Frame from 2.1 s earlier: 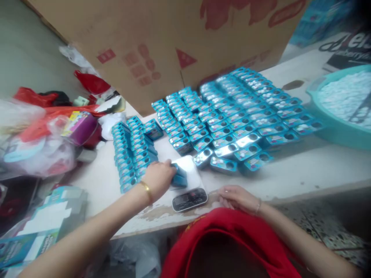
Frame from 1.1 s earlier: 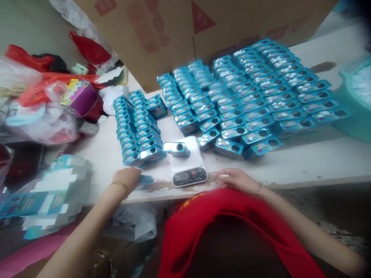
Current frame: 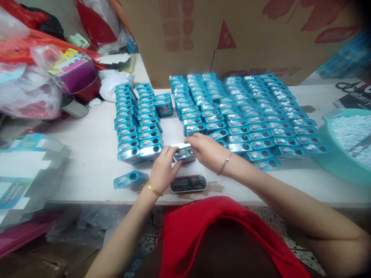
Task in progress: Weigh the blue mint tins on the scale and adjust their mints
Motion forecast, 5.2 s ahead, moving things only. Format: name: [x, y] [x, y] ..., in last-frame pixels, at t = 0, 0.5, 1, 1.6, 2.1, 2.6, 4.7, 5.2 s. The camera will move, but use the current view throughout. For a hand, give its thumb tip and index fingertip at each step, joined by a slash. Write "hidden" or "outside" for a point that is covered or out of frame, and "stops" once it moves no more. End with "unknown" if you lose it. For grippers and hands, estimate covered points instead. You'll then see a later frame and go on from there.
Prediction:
blue mint tin: [184, 154] [187, 153] [187, 153] [189, 152] [159, 69] [163, 91] stops
left hand: [181, 159]/[181, 151] [164, 160]/[162, 151] [178, 165]/[180, 154] [193, 157]/[193, 139] [160, 74]/[160, 64] [164, 86]/[160, 83] [155, 173]/[153, 170] [157, 182]/[155, 177]
right hand: [190, 147]/[186, 147] [219, 176]/[217, 180] [223, 179]/[222, 183] [224, 176]/[223, 183] [221, 174]/[217, 183] [222, 173]/[219, 182] unknown

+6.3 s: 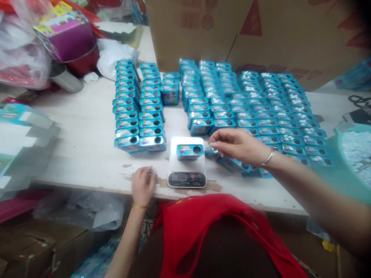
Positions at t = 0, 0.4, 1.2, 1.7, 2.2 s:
blue mint tin: [190, 151] [190, 151] [190, 151] [189, 151] [193, 158]
left hand: [155, 173]/[153, 168] [154, 173]/[153, 168] [154, 174]/[153, 168] [192, 161]/[187, 139] [189, 161]/[194, 154]
right hand: [211, 145]/[211, 147] [195, 151]/[193, 148] [224, 172]/[220, 172] [213, 167]/[208, 173] [207, 158]/[203, 161]

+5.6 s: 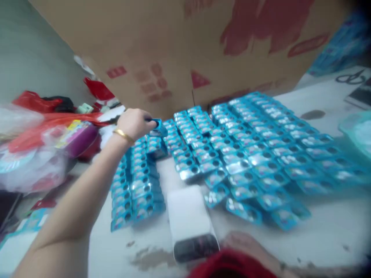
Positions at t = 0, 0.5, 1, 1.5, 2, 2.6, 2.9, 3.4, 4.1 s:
blue mint tin: [154, 124] [185, 213] [185, 213] [185, 213] [185, 213] [185, 213] [185, 213] [185, 213] [151, 163]
left hand: [155, 125]/[153, 124] [187, 211]/[180, 212] [175, 264]/[163, 237] [195, 268]/[165, 242] [192, 243]/[179, 221] [148, 249]/[145, 237] [148, 254]/[147, 242] [164, 243]/[161, 232] [153, 171]/[151, 159]

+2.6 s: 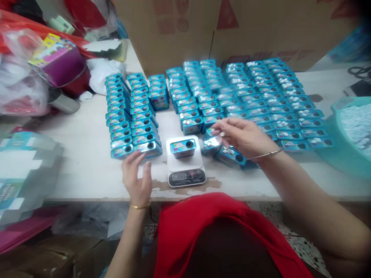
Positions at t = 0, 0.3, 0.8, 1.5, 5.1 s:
blue mint tin: [183, 148] [183, 148] [183, 148] [156, 99] [155, 72]
left hand: [150, 163]/[147, 154] [148, 169]/[147, 163] [163, 162]/[162, 153] [159, 102]/[157, 91] [192, 157]/[198, 141]
right hand: [216, 126]/[214, 129] [212, 137]/[211, 135] [181, 140]/[177, 128] [273, 136]/[265, 127] unknown

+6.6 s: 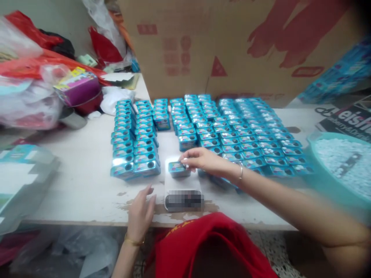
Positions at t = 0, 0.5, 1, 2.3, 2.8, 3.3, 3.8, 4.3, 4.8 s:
left hand: [153, 198]/[153, 186] [157, 195]/[156, 185] [157, 195]/[157, 186] [157, 194]/[158, 186] [160, 193]/[161, 187] [158, 193]/[159, 187] [163, 198]/[165, 192] [156, 195]/[158, 190] [157, 193]/[158, 187]

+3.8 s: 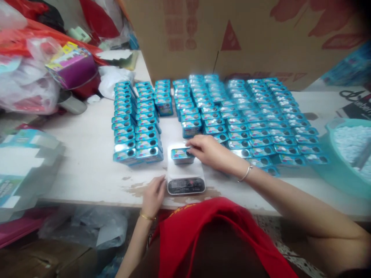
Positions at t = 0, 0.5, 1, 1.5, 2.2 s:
left hand: [165, 183]/[167, 177] [158, 181]/[160, 175] [159, 179]/[160, 173] [159, 178]/[160, 173] [160, 173]/[161, 167]
right hand: [190, 150]/[186, 151] [209, 139]/[205, 136] [191, 151]/[188, 153] [196, 140]/[192, 138] [195, 145]/[188, 137]

